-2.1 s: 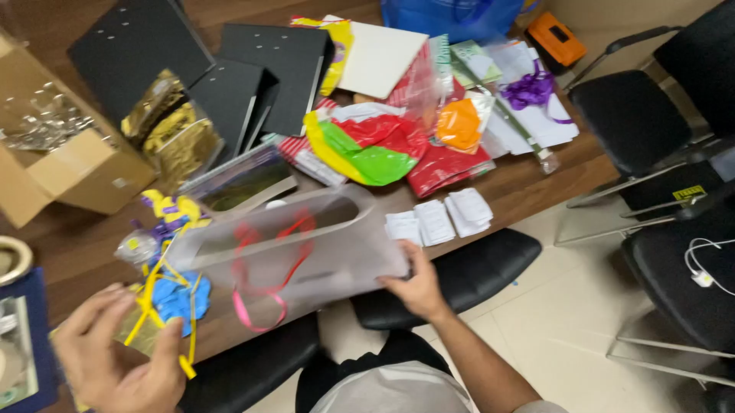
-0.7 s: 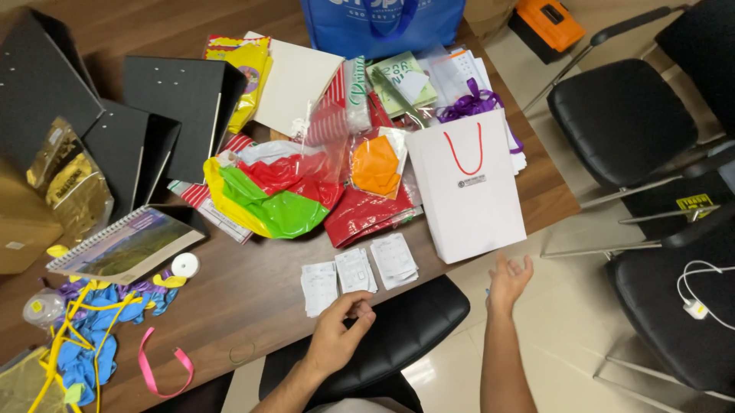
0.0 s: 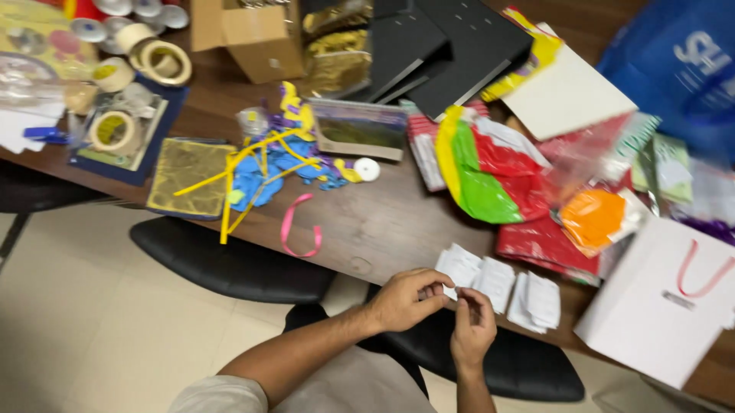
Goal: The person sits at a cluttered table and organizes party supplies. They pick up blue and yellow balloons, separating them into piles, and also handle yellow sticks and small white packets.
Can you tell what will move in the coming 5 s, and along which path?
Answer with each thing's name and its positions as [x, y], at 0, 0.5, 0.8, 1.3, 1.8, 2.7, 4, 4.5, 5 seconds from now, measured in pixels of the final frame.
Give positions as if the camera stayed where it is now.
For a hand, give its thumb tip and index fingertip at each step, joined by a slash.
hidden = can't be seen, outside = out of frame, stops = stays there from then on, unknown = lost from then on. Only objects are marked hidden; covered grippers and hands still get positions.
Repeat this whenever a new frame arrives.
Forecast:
pink ribbon: [292, 233] [292, 233] [292, 233] [292, 233] [298, 244] [185, 161] stops
small light green scrap: [235, 196] [235, 196] [235, 196] [233, 196] [228, 138] stops
blue balloon: hidden hidden hidden hidden hidden hidden [338, 243] [412, 242] [410, 244]
left hand: [443, 299]/[450, 286] [277, 256]/[283, 244] [256, 254]/[266, 244] [248, 214]/[250, 192] [292, 259]/[296, 256] [231, 210]/[232, 189] [320, 235]/[329, 237] [310, 198]/[313, 186] [310, 197]/[311, 194]
right hand: [465, 299]/[468, 289] [296, 271]/[297, 263] [275, 274]/[277, 265] [307, 294]/[311, 287] [340, 288]/[347, 281] [264, 228]/[277, 219] [323, 242]/[331, 231] [400, 244]/[423, 229] [362, 251]/[368, 242]

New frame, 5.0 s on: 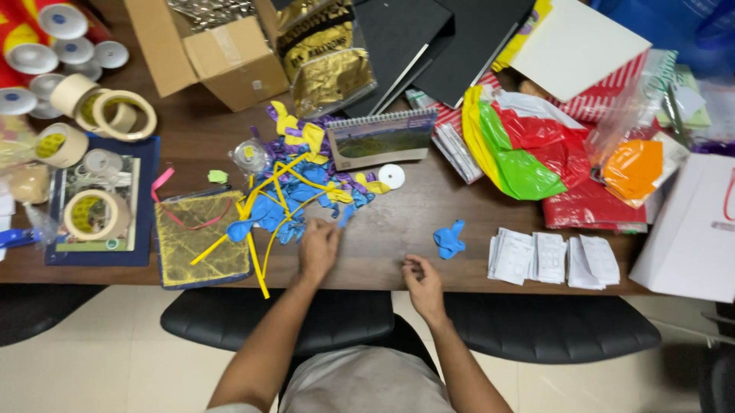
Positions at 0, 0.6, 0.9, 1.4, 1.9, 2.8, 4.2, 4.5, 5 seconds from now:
blue balloon: [346, 216] [350, 288] [328, 294] [274, 264] [325, 268] [434, 258] stops
blue balloon: hidden hidden hidden hidden hidden hidden [267, 261] [266, 249] [303, 263]
left hand: [338, 229]/[336, 225] [265, 236]/[264, 216] [271, 237]/[272, 230] [250, 265]/[255, 259] [238, 237]/[232, 226] [430, 250]/[433, 244] [261, 264]/[265, 259] [256, 250]/[262, 241] [258, 236]/[257, 230]
right hand: [406, 268]/[407, 256] [352, 264]/[342, 262] [336, 272]/[328, 269] [257, 268]/[257, 256] [318, 274]/[316, 274] [460, 249]/[476, 227] [267, 265]/[264, 260] [273, 260]/[270, 260] [311, 261]/[306, 267]

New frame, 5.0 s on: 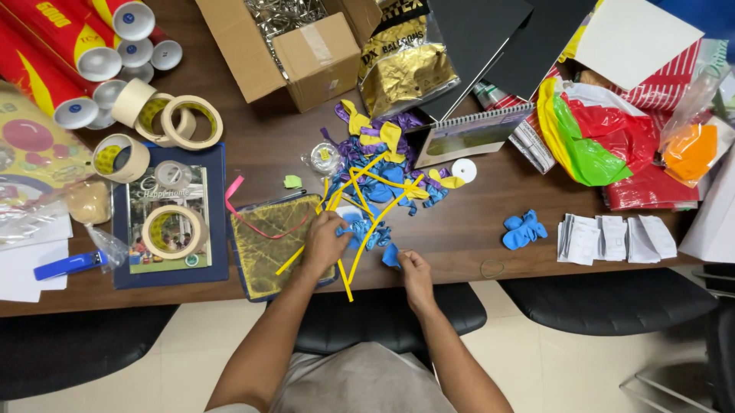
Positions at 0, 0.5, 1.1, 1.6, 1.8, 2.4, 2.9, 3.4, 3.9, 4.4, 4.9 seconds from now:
long thin yellow balloon: [374, 225] [374, 225] [374, 225] [374, 225] [374, 225] [374, 225] [374, 225] [374, 225] [374, 225] [369, 267] [431, 247]
blue balloon: [392, 256] [398, 236] [465, 236] [533, 243] [530, 228] [523, 228] hidden hidden hidden hidden hidden
blue balloon: [354, 227] [347, 238] [457, 237] hidden hidden hidden hidden hidden hidden hidden hidden
blue balloon: hidden hidden hidden hidden hidden hidden [386, 214] [425, 246] [457, 252] [467, 241] [493, 248]
blue balloon: hidden hidden hidden hidden hidden hidden hidden hidden [382, 179] [394, 202] [488, 242]
left hand: [347, 233]/[344, 227] [330, 230]/[336, 220] [448, 222]/[457, 219] [525, 233]/[526, 235] [521, 229]/[520, 229] [379, 200]/[375, 194] [383, 224]/[378, 219] [389, 220]/[386, 218] [389, 201]/[383, 202] [398, 212]/[390, 213] [498, 246]/[497, 239]
right hand: [400, 253]/[395, 260] [419, 224]/[397, 226] [475, 249]/[466, 234] [534, 249]/[535, 239] [538, 233]/[542, 223] [515, 233]/[532, 213] [454, 238]/[460, 223] [428, 246]/[422, 238] [462, 260]/[460, 244] [476, 233]/[462, 231] [489, 255]/[479, 237]

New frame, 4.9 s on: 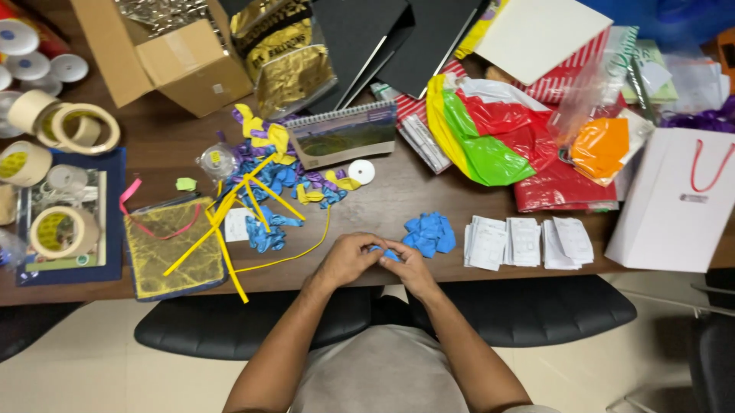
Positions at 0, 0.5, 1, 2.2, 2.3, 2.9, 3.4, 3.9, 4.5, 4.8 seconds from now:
blue balloon: [388, 254] [449, 251] hidden hidden hidden hidden hidden hidden hidden hidden
blue balloon: hidden hidden hidden [228, 205] [216, 213] [287, 254] [415, 255] [424, 238] hidden hidden
blue balloon: hidden hidden hidden hidden hidden hidden hidden hidden [327, 243] [311, 250]
left hand: [380, 252]/[382, 245] [409, 247]/[415, 236] [358, 245]/[360, 236] [224, 205]/[231, 202] [207, 209]/[219, 209] [278, 259]/[287, 251] [389, 272]/[397, 262] [321, 220]/[321, 218] [314, 247]/[311, 244] [271, 221]/[274, 221]
right hand: [381, 261]/[376, 242] [436, 257]/[441, 254] [409, 237]/[420, 218] [273, 262]/[278, 247] [266, 260]/[271, 244] [299, 247]/[292, 252] [422, 240]/[421, 240] [416, 242]/[423, 227] [338, 261]/[343, 234] [309, 251]/[308, 252]

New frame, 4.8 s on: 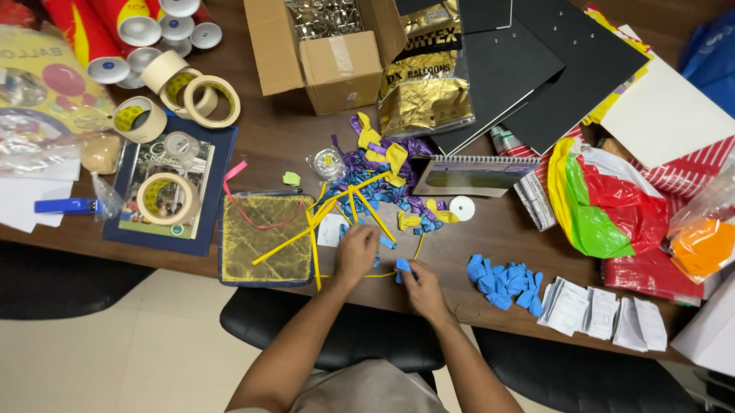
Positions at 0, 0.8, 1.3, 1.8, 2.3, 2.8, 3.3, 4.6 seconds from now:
blue balloon: [403, 268] [379, 279] [368, 284] [446, 308] [515, 297] hidden hidden hidden
left hand: [379, 233]/[378, 232] [347, 214]/[345, 209] [361, 292]/[362, 286] [439, 312]/[452, 294] [505, 291]/[502, 266] [493, 286]/[491, 262] [403, 289]/[401, 279] [376, 282]/[369, 279]
right hand: [402, 269]/[398, 269] [381, 273]/[373, 275] [368, 270]/[359, 267] [442, 304]/[433, 299] [536, 286]/[543, 282] [515, 286]/[526, 278] [509, 282]/[529, 273] [400, 259]/[394, 259]

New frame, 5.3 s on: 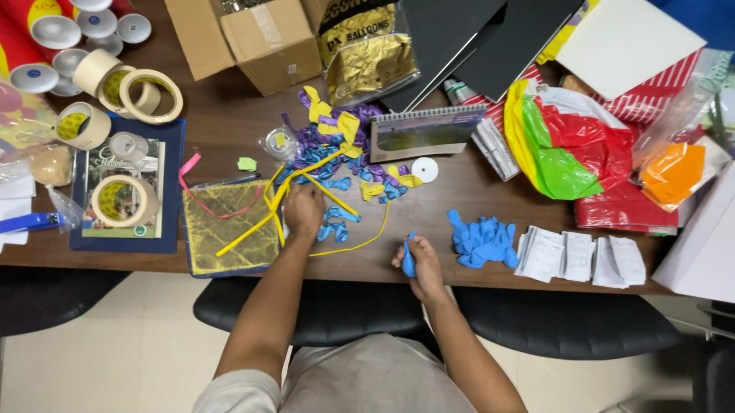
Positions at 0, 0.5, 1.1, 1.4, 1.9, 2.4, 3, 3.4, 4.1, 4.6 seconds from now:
long thin yellow balloon: [361, 244] [361, 244] [361, 244] [363, 254] [353, 257] [340, 260] [356, 257] [356, 257] [372, 269] [402, 261]
blue balloon: [408, 258] [411, 253] [478, 255] hidden hidden hidden hidden hidden hidden hidden
blue balloon: hidden hidden hidden hidden [501, 282] [501, 282] [497, 277] [501, 259] hidden hidden
left hand: [320, 193]/[316, 191] [393, 248]/[392, 247] [469, 271]/[467, 262] [407, 239]/[397, 216] [363, 258]/[359, 249] [348, 262]/[346, 257] [422, 264]/[421, 262] [438, 254]/[436, 252] [406, 253]/[401, 250] [320, 228]/[328, 213]
right hand: [411, 241]/[405, 242] [416, 239]/[400, 245] [495, 252]/[504, 236] [486, 252]/[504, 232] [409, 251]/[411, 238] [404, 259]/[406, 256] [495, 274]/[499, 273] [497, 266]/[498, 263] [429, 254]/[427, 252] [434, 236]/[428, 238]

